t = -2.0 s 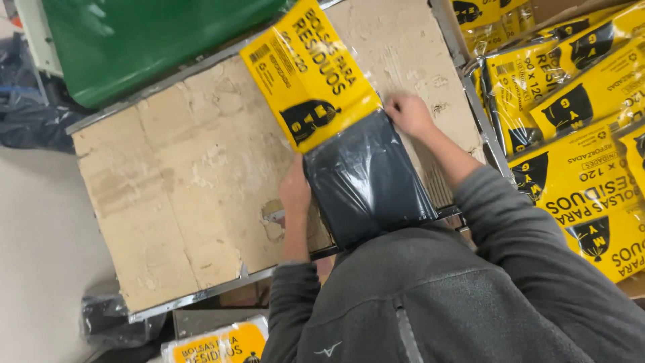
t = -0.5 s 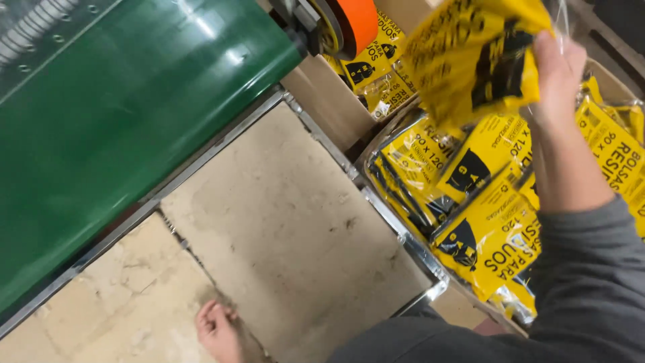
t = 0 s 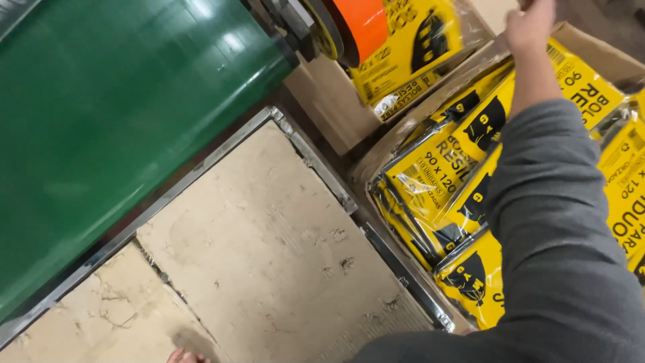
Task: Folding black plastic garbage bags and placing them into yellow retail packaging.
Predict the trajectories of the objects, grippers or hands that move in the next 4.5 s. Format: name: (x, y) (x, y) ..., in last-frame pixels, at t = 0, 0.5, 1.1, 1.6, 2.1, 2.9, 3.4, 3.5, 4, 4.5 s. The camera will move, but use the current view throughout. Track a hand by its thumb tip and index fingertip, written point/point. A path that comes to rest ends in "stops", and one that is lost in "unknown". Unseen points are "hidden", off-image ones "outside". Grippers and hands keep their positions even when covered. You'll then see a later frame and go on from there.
bundle of black garbage bags: hidden outside (75, 294) outside (142, 329) outside (211, 345) (223, 332) (220, 341) (206, 349)
left hand: (184, 340)/(175, 338) (139, 290)/(142, 293) (122, 358)/(131, 334) outside outside outside outside (130, 355)/(109, 354) outside/(123, 330) (98, 358)/(85, 355)
right hand: (518, 13)/outside (433, 207)/(434, 207) (323, 338)/(321, 331) outside (257, 226)/(267, 217) outside/(340, 353) (248, 228)/(254, 200) (249, 190)/(260, 165) (290, 202)/(299, 203) (264, 215)/(246, 206)

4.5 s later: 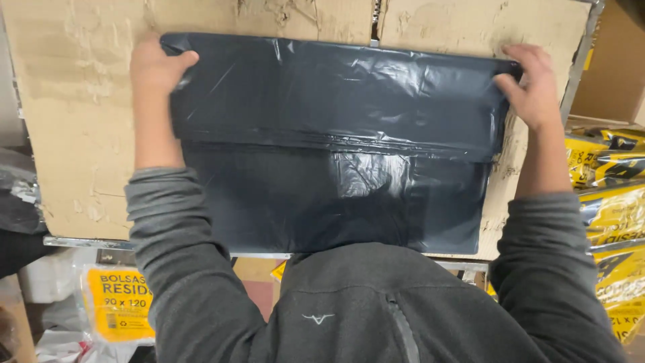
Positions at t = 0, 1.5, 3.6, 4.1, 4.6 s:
bundle of black garbage bags: (338, 146) (312, 176) hidden hidden (432, 169)
yellow printed retail package: (121, 302) (121, 302) (121, 302) (132, 298) (126, 320)
left hand: (199, 59)/(176, 42) (198, 174)/(167, 139) (240, 281)/(237, 274) (195, 282)/(192, 280) (129, 283)/(120, 279)
right hand: (502, 81)/(507, 55) (402, 167)/(436, 139) unknown

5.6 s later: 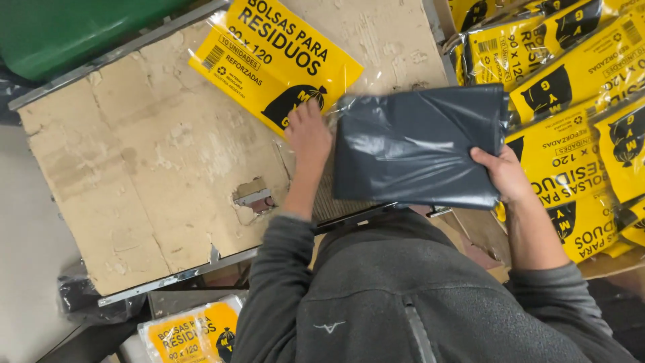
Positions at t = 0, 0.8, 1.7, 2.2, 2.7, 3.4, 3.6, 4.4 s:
bundle of black garbage bags: (418, 147) (346, 172) hidden hidden hidden hidden hidden hidden
yellow printed retail package: (276, 61) (268, 66) (367, 92) (457, 71) outside outside stops
left hand: (321, 124)/(310, 105) (264, 163)/(255, 149) (360, 183)/(362, 168) (391, 140)/(392, 130) (308, 122)/(304, 119) (271, 26)/(277, 40) (231, 22)/(240, 22) (215, 100)/(223, 97)
right hand: (472, 152)/(468, 144) (356, 98)/(357, 97) (436, 151)/(415, 164) (534, 77)/(523, 97) outside outside (542, 62)/(537, 65) (409, 152)/(404, 154)

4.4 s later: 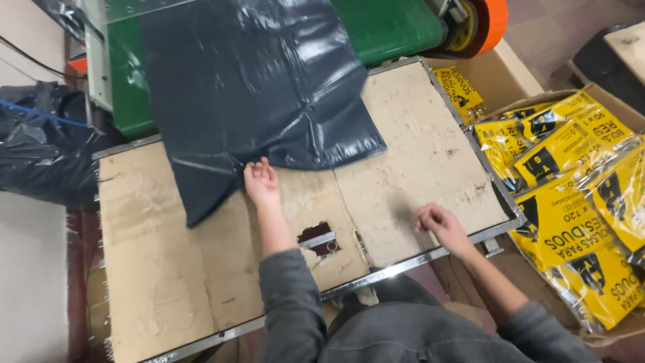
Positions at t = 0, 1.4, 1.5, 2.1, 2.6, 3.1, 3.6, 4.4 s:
bundle of black garbage bags: (262, 91) (310, 221) (297, 151) (286, 114) (325, 165) (326, 182) (351, 160) (335, 168)
left hand: (244, 166)/(251, 164) outside (143, 257)/(160, 240) (200, 214)/(192, 222) (231, 287)/(227, 290) (305, 178)/(288, 155) (192, 152)/(233, 151) (208, 184)/(202, 179)

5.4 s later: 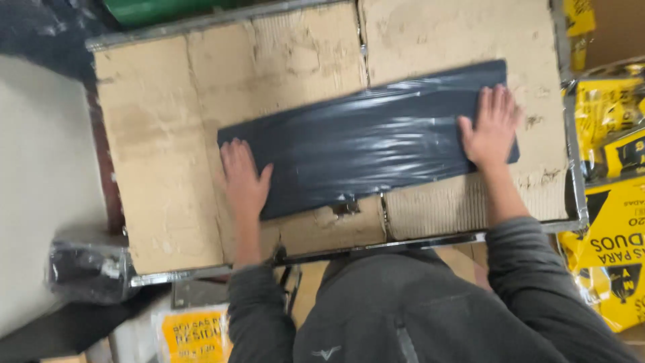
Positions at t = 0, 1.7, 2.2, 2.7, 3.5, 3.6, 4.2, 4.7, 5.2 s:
bundle of black garbage bags: (368, 138) hidden hidden (449, 128) (500, 189) (495, 180) (503, 141) (413, 153) (420, 175)
yellow printed retail package: (197, 338) (197, 338) (206, 324) (200, 337) (359, 45) (365, 47) (362, 50) (387, 31) (392, 90)
left hand: (280, 170)/(250, 144) (306, 265)/(306, 257) (255, 318)/(252, 320) (169, 350)/(163, 343) (405, 99)/(403, 98) (402, 103)/(401, 101) (396, 117)/(394, 93) (349, 113)/(348, 92) (358, 181)/(369, 160)

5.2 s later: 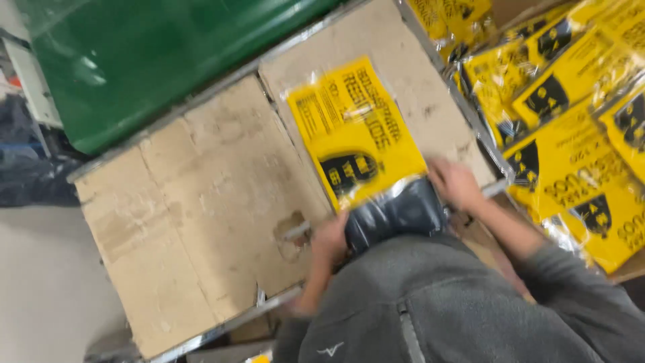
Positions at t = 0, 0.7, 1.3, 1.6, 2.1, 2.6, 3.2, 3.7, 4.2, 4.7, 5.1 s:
yellow printed retail package: (355, 136) (378, 126) outside outside stops
bundle of black garbage bags: hidden hidden hidden hidden outside (211, 40) (261, 160) (273, 125) (295, 137) (293, 138) (312, 124)
left hand: (340, 230)/(344, 208) (429, 194)/(438, 180) (264, 101)/(263, 98) (249, 92)/(245, 89) (239, 67)/(246, 65) (223, 131)/(227, 120) (142, 239)/(150, 251) (202, 230)/(190, 240) (235, 279)/(232, 288) (321, 147)/(304, 120) (282, 98)/(281, 90)
right hand: (428, 174)/(430, 165) (426, 141)/(413, 143) outside outside (570, 8)/(573, 9) (416, 138)/(416, 132) (434, 189)/(432, 182) (398, 98)/(404, 102) (458, 172)/(465, 172) (345, 105)/(338, 86) (355, 3)/outside

